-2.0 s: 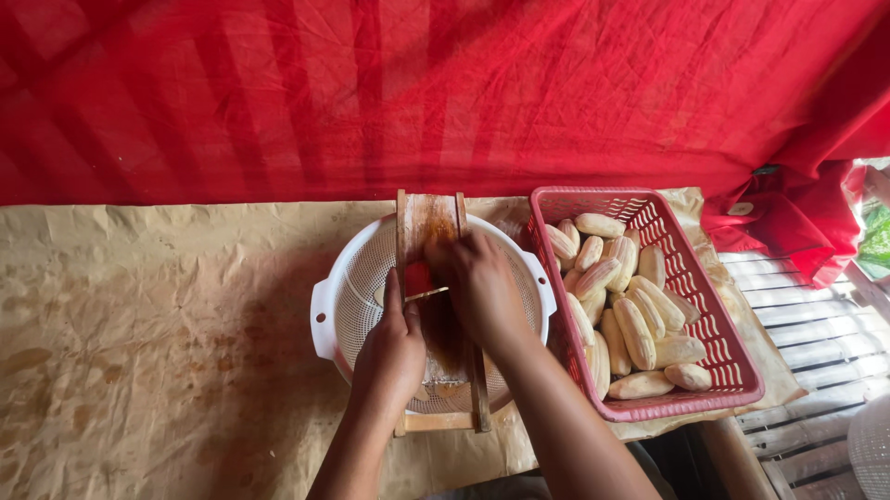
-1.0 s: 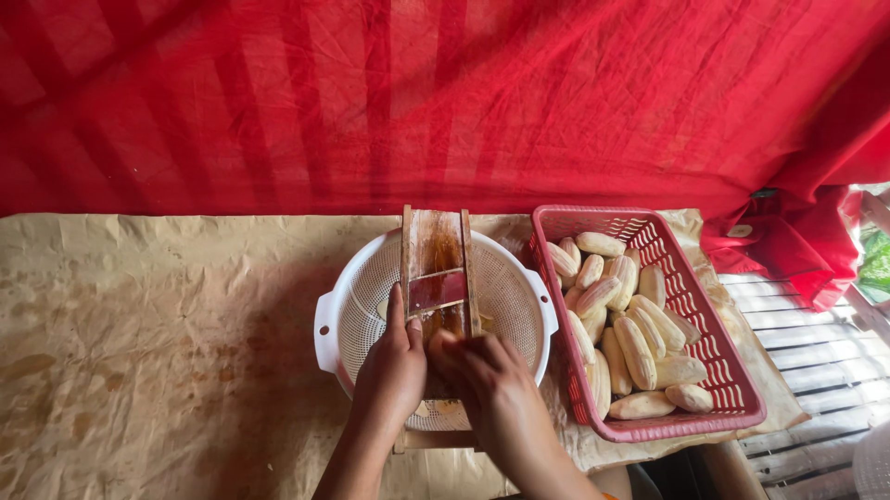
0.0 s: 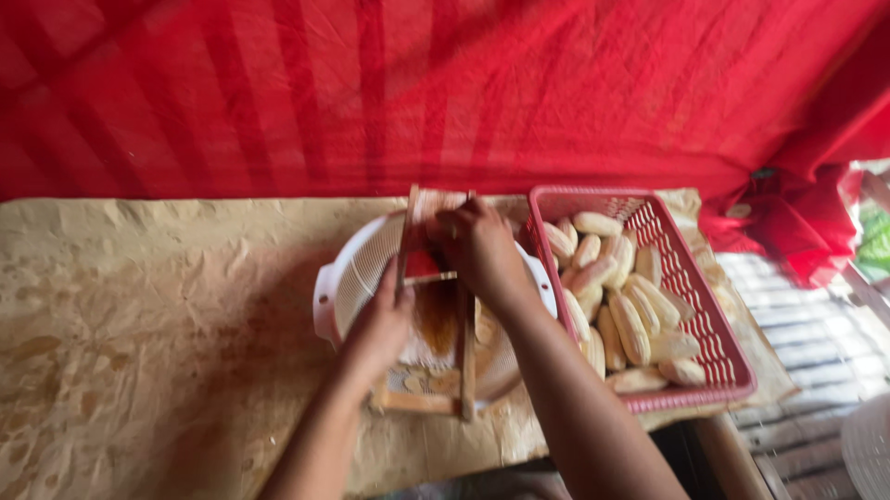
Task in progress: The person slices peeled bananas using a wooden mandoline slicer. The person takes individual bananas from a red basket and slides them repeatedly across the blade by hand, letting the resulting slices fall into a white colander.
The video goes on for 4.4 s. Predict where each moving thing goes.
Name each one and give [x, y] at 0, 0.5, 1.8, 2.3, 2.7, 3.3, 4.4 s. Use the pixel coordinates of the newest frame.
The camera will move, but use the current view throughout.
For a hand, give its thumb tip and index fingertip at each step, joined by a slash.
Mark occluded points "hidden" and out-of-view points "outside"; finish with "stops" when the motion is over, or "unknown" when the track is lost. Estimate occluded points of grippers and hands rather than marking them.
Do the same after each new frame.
wooden mandoline slicer: [434, 303] [379, 267] [435, 317] stops
peeled banana piece: [437, 229] [408, 182] [434, 303] [434, 331] [435, 261] [437, 280] [440, 252]
left hand: [406, 290]/[385, 254] [358, 241]/[362, 208] [409, 302]/[389, 270] stops
right hand: [437, 234]/[434, 221] [478, 290]/[471, 279] [447, 322]/[437, 297] [447, 357]/[438, 323] [438, 276]/[427, 255] [442, 296]/[434, 275] [442, 263]/[439, 243]

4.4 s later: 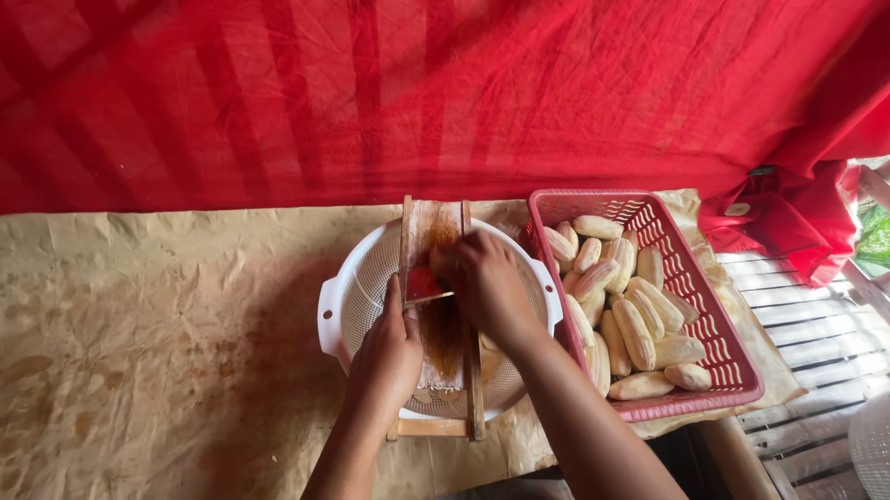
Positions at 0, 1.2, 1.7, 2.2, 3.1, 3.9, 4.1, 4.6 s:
peeled banana piece: [441, 260] [446, 268] [449, 257] [450, 279] [451, 294] [454, 285] [451, 313] [450, 308]
right hand: [444, 271]/[441, 250] [444, 277]/[447, 250] [447, 266]/[450, 245] [448, 288]/[451, 266] [449, 298]/[454, 276] [451, 283]/[456, 266] [446, 324]/[449, 305] [448, 314]/[452, 300]

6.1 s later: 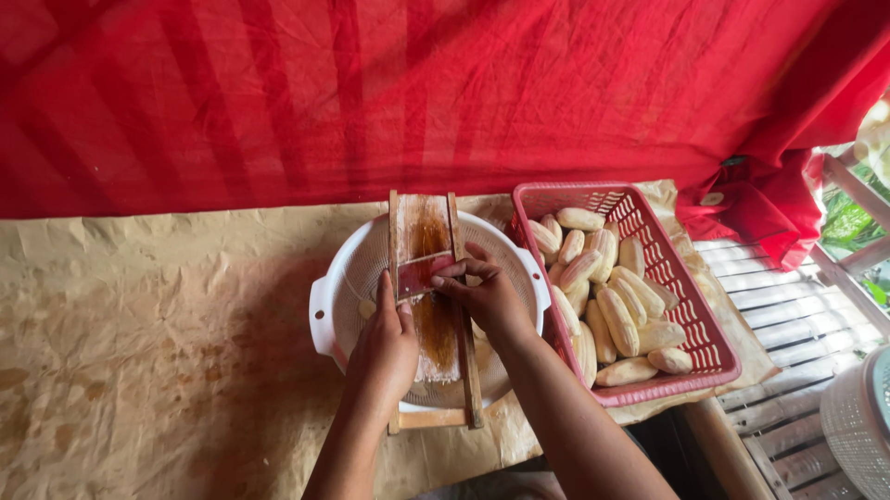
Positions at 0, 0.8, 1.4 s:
whole peeled banana: [617, 321] [617, 321] [612, 287]
right hand: [436, 282]/[441, 280] [562, 281]/[561, 265] [634, 288]/[600, 270]

